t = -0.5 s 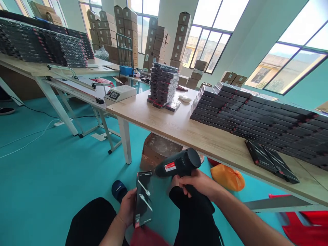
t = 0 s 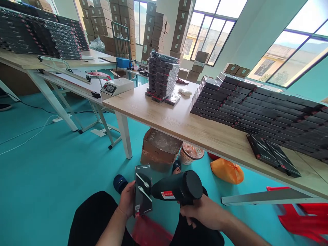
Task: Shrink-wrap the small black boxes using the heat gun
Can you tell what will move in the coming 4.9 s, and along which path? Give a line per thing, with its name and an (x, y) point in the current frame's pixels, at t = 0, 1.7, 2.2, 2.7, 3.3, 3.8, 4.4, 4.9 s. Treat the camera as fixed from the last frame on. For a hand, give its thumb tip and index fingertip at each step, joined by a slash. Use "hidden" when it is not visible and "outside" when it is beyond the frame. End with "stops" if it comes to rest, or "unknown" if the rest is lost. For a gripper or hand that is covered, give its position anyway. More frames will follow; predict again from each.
black heat gun: (179, 188) (182, 187) (190, 187) (185, 203) (179, 168) (184, 198) (183, 207) (190, 208)
small black cable box: (143, 190) (133, 184) (135, 185) (136, 187) (144, 199) (138, 190) (136, 189) (136, 191)
left hand: (138, 181)/(143, 178) (126, 182)/(127, 179) (129, 185)/(131, 176) (133, 186)/(133, 182) (141, 190)/(142, 187) (133, 187)/(131, 186) (131, 179)/(133, 183) (137, 177)/(133, 178)
right hand: (185, 218)/(184, 216) (178, 201)/(175, 201) (188, 202)/(183, 203) (183, 225)/(180, 225) (177, 183)/(176, 184) (186, 228)/(185, 229) (179, 236)/(178, 237) (191, 232)/(185, 232)

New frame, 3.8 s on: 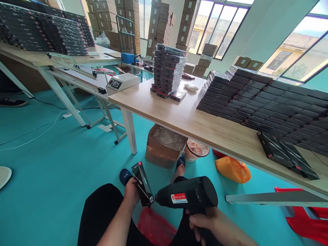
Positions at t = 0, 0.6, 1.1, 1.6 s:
black heat gun: (190, 194) (188, 203) (196, 204) (194, 196)
left hand: (138, 181)/(136, 180) (136, 173)/(138, 177) (142, 171)/(138, 172) (136, 173)/(143, 175)
right hand: (191, 223)/(190, 224) (184, 230)/(183, 232) (197, 228)/(190, 227) (195, 216)/(188, 217)

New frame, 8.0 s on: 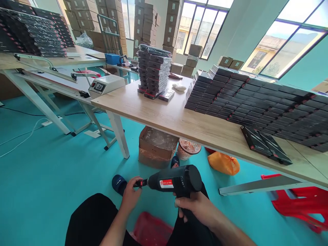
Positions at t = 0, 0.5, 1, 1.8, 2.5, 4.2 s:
black heat gun: (177, 180) (201, 176) (195, 174) (199, 175) (183, 174) (176, 166)
small black cable box: (141, 183) (147, 181) (147, 182) (145, 181) (141, 194) (144, 198)
left hand: (140, 188)/(144, 180) (140, 186)/(142, 179) (140, 187)/(143, 179) (140, 187)/(142, 179) (136, 186)/(140, 180) (140, 181)/(143, 183)
right hand: (179, 200)/(178, 196) (201, 187)/(197, 188) (193, 189)/(189, 190) (198, 186)/(195, 188) (181, 189)/(178, 189) (171, 184)/(171, 183)

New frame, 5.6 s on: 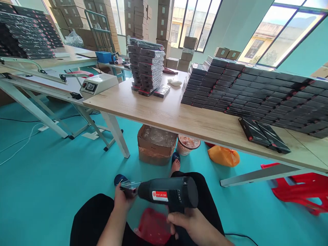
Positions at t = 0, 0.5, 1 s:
black heat gun: (171, 192) (177, 193) (180, 180)
right hand: (171, 216)/(170, 221) (176, 215)/(175, 215) (175, 198)/(174, 198)

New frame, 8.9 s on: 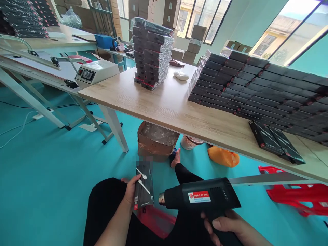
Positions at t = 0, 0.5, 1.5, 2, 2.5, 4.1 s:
black heat gun: (206, 196) (200, 193) (176, 175) (170, 198) (191, 190) (198, 178)
small black cable box: (145, 183) (145, 187) (146, 195) (145, 195) (146, 186) (149, 192)
right hand: (213, 221)/(202, 218) (205, 213)/(196, 212) (175, 192)/(174, 190) (181, 218)/(181, 214) (191, 206)/(184, 206) (197, 189)/(190, 189)

